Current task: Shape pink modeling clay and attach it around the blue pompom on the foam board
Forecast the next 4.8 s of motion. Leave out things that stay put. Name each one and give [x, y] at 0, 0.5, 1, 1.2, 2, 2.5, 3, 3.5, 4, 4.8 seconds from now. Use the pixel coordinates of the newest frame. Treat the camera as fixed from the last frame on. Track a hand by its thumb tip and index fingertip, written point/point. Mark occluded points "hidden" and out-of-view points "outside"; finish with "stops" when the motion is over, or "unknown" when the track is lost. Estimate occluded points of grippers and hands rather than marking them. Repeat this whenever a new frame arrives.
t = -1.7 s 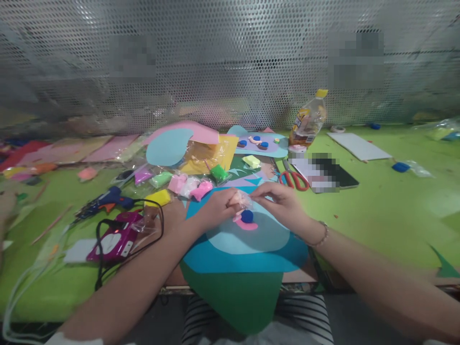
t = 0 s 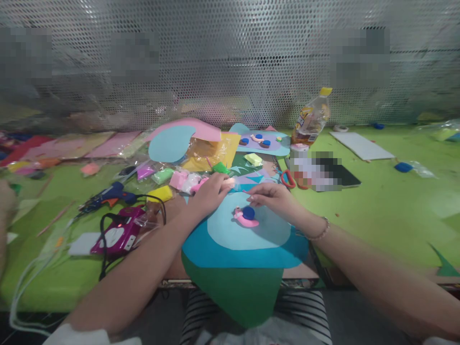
small pinch of pink clay: [249, 199] [252, 200] [246, 207] [238, 199] [237, 208] stops
left hand: [229, 186]/[229, 179] [229, 186]/[230, 181] [230, 187]/[231, 182] [231, 187]/[232, 183] [231, 191]/[232, 184] [231, 188]/[230, 185] [234, 193]/[233, 193] [229, 185]/[225, 185] stops
right hand: [250, 199]/[249, 196] [250, 203]/[252, 196] [246, 211]/[245, 207] [236, 202]/[240, 199] [236, 192]/[235, 191] [243, 182]/[243, 183] [242, 190]/[240, 189] [246, 176]/[246, 175] [244, 177]/[246, 183] [237, 194]/[232, 189]

